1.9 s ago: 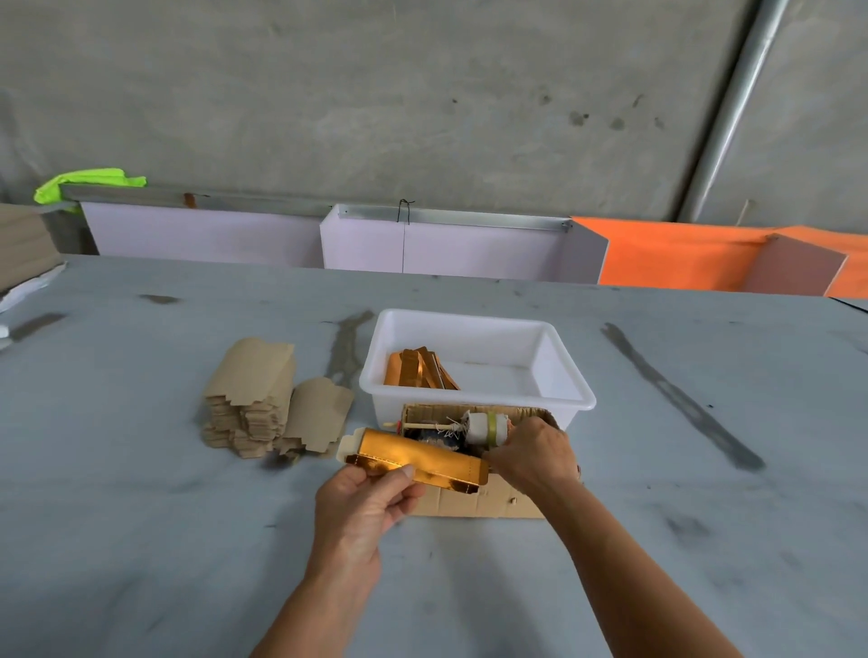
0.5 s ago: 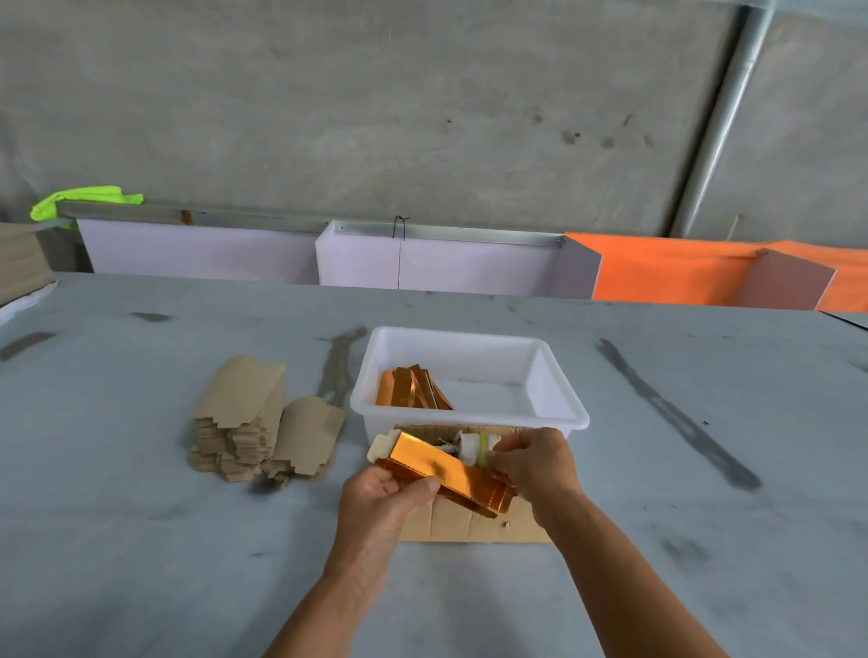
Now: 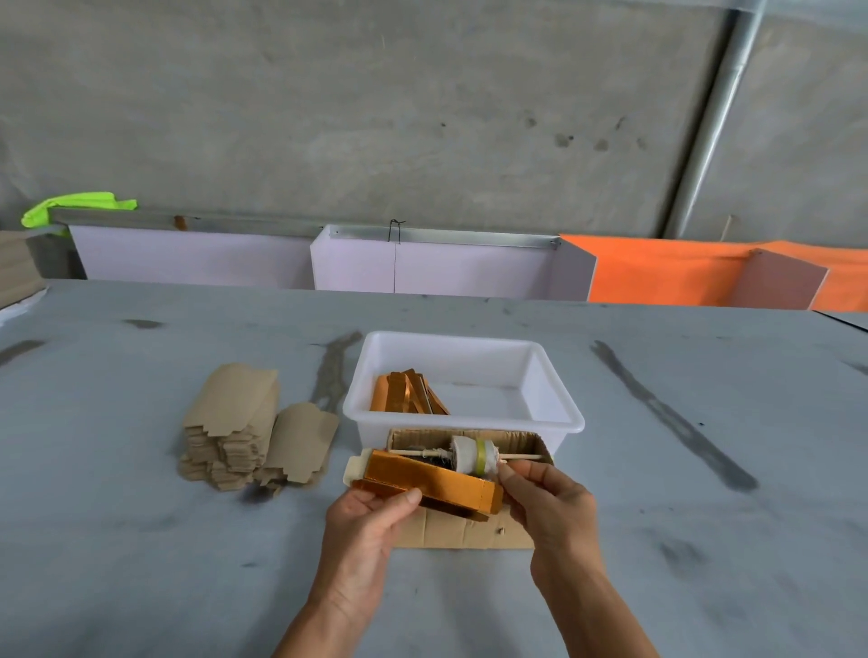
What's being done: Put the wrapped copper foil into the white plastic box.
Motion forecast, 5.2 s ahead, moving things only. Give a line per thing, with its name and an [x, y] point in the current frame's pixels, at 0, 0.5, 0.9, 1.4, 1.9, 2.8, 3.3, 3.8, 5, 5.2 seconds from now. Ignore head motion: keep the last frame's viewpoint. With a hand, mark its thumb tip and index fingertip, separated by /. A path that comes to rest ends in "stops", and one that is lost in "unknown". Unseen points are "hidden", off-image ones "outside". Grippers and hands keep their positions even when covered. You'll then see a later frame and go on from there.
folded copper foil card: [427, 483] [421, 472] [421, 470] [419, 468] [417, 472] [431, 487] [429, 488] [433, 489] [436, 501] [437, 503]
strip of clear tape: hidden [490, 499] [489, 507] [489, 504] [491, 509] [440, 506] [439, 506] [441, 506] hidden hidden
left hand: [431, 501]/[415, 478] [417, 487]/[407, 472] [419, 483]/[405, 470] [419, 478]/[406, 478] [416, 482]/[407, 478] [429, 497]/[426, 484] [428, 499]/[423, 484] [432, 499]/[427, 483] [435, 513]/[433, 502] [437, 516]/[435, 504]
right hand: [497, 471]/[496, 472] [489, 520]/[493, 516] [487, 530]/[490, 529] [495, 534]/[486, 523] [501, 537]/[491, 520] [441, 521]/[434, 511] [442, 519]/[433, 509] [443, 521]/[436, 517] [440, 532]/[429, 508] [442, 535]/[433, 508]

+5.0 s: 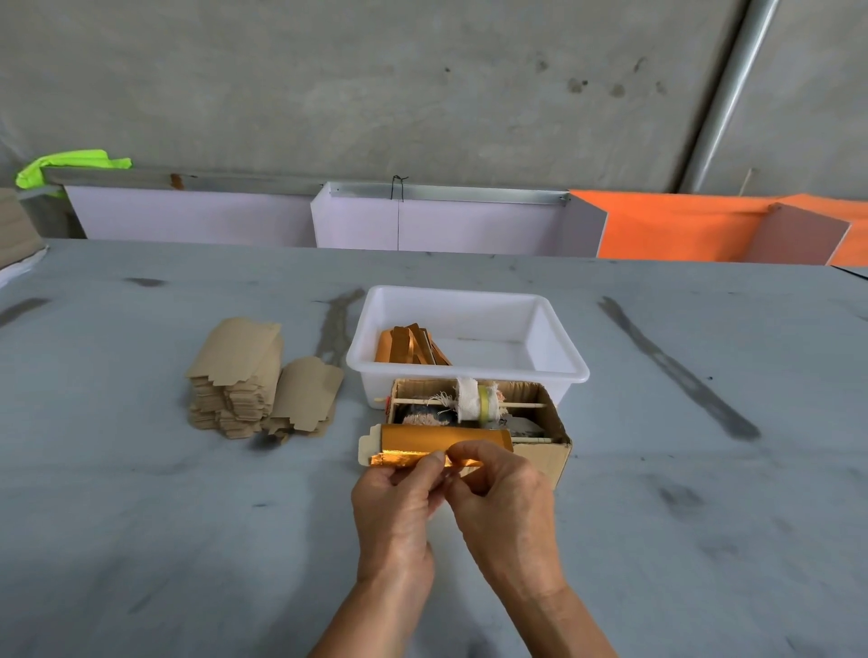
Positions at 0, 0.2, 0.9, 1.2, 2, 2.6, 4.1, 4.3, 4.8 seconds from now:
folded copper foil card: [439, 445] [440, 447] [427, 455] [432, 454] [433, 452] [439, 449] [438, 454] [440, 452] [434, 465]
right hand: [443, 474]/[432, 451] [445, 476]/[436, 451] [450, 451]/[452, 436] [444, 460]/[446, 452] [456, 453]/[466, 448] [448, 460]/[452, 446] [446, 476]/[443, 448] [447, 479]/[437, 448] [442, 491]/[447, 466]

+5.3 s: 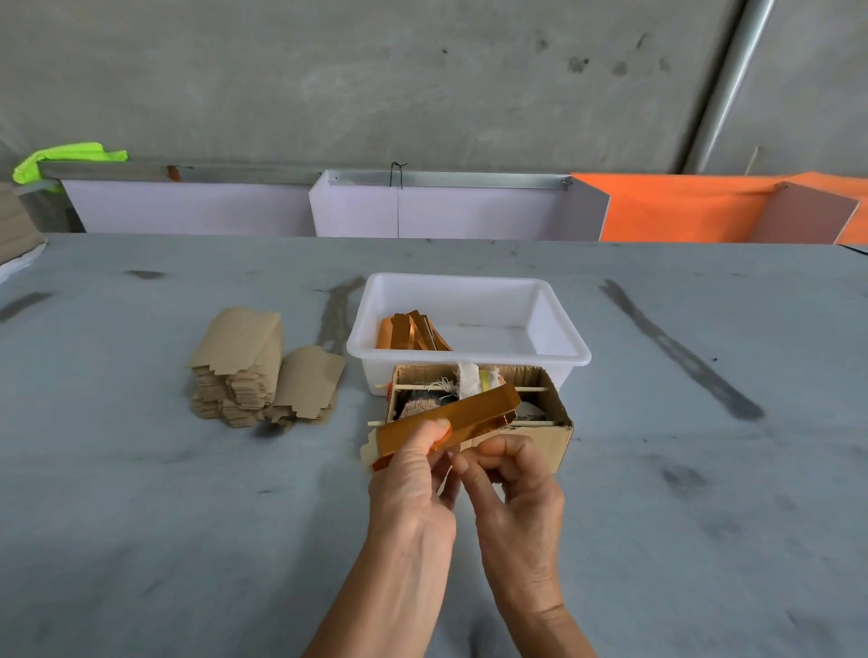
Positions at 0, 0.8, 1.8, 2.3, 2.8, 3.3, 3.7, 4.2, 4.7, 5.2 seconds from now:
folded copper foil card: [445, 423] [468, 433] [467, 458] [473, 441] [464, 431] [477, 454] [480, 462] [469, 467] [458, 460] [462, 469]
left hand: [449, 421]/[437, 419] [473, 434]/[465, 441] [476, 460]/[467, 454] [472, 435]/[454, 427] [472, 428]/[469, 429] [482, 450]/[477, 445] [492, 469]/[486, 457] [474, 468]/[454, 461] [457, 462]/[457, 458] [472, 477]/[471, 459]
right hand: [453, 459]/[471, 452] [469, 452]/[465, 454] [534, 469]/[534, 482] [503, 471]/[479, 485] [448, 476]/[453, 484] [489, 476]/[483, 497] [512, 473]/[505, 491] [528, 478]/[520, 493] [519, 467]/[513, 491] [508, 462]/[501, 483]

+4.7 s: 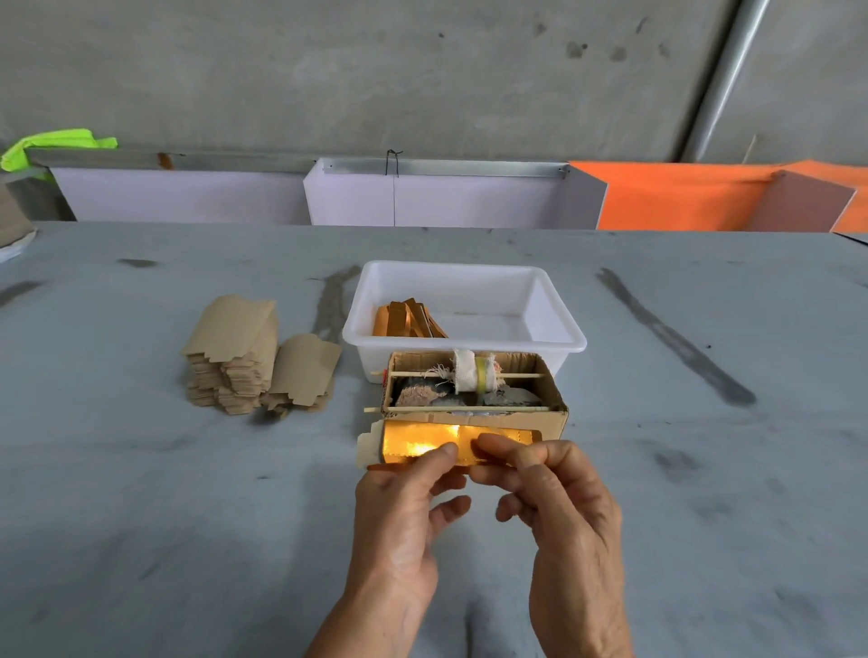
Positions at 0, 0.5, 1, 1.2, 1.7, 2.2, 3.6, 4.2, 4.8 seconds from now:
folded copper foil card: [453, 444] [457, 452] [452, 464] [454, 464] [459, 460] [457, 458] [461, 460] [457, 462] [466, 431]
left hand: [452, 446]/[453, 442] [468, 460]/[466, 443] [462, 465]/[458, 459] [466, 466]/[462, 462] [469, 463]/[465, 468] [465, 464]/[460, 474] [461, 453]/[465, 473] [461, 460]/[455, 470] [458, 417]/[440, 422]
right hand: [513, 449]/[507, 473] [503, 445]/[495, 465] [492, 454]/[491, 475] [495, 452]/[496, 474] [480, 465]/[484, 491] [475, 471]/[474, 502] [476, 483]/[470, 507] [467, 488]/[464, 509] [488, 474]/[484, 473]

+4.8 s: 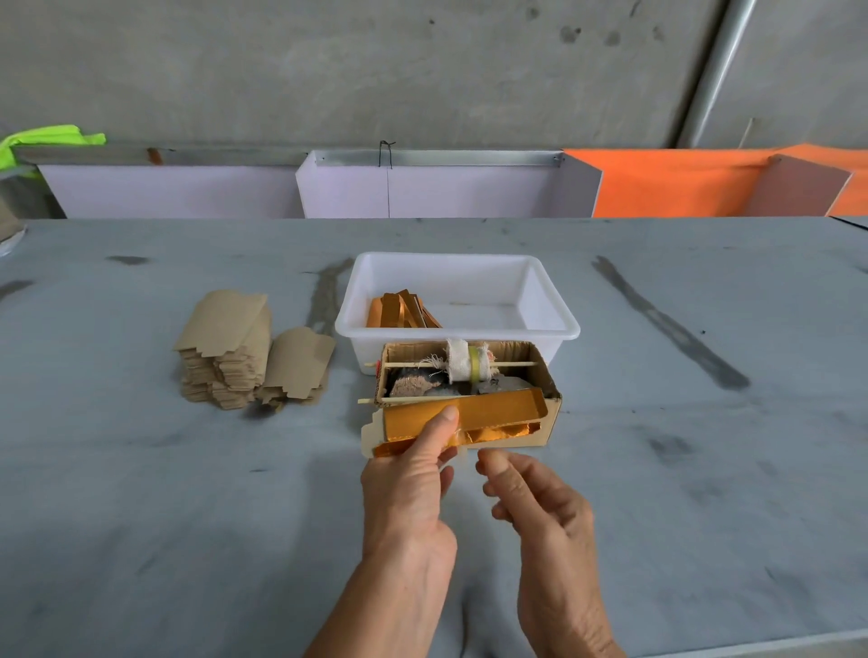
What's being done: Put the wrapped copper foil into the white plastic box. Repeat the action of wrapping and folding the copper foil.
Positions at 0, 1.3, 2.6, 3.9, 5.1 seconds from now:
folded copper foil card: [458, 419] [477, 441] [463, 439] [399, 288] [395, 310]
left hand: [449, 405]/[432, 411] [468, 428]/[447, 422] [435, 444]/[428, 440] [360, 306]/[383, 298] [255, 355]/[268, 330]
right hand: [479, 460]/[476, 460] [466, 445]/[466, 460] [491, 432]/[495, 454] [416, 291]/[409, 287] [302, 411]/[291, 410]

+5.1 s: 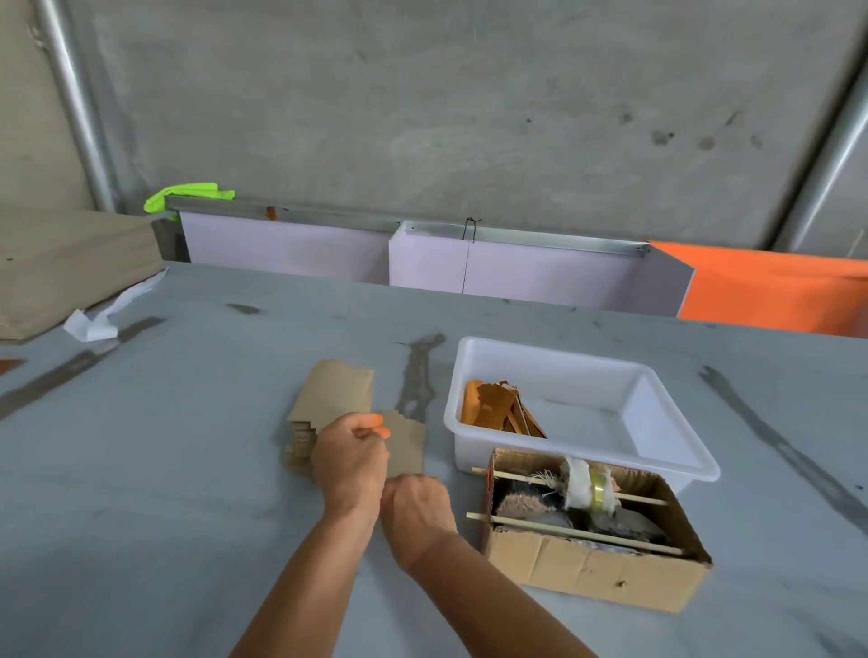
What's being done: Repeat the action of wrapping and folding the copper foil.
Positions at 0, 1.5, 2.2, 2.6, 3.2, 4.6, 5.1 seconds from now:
brown-backed copper foil card: [399, 450] outside outside outside outside outside outside
left hand: [366, 440]/[382, 416] outside outside outside outside [525, 610]/[535, 603] [520, 655]/outside
right hand: [400, 509]/[387, 503] outside outside outside outside [586, 634]/[567, 618] outside

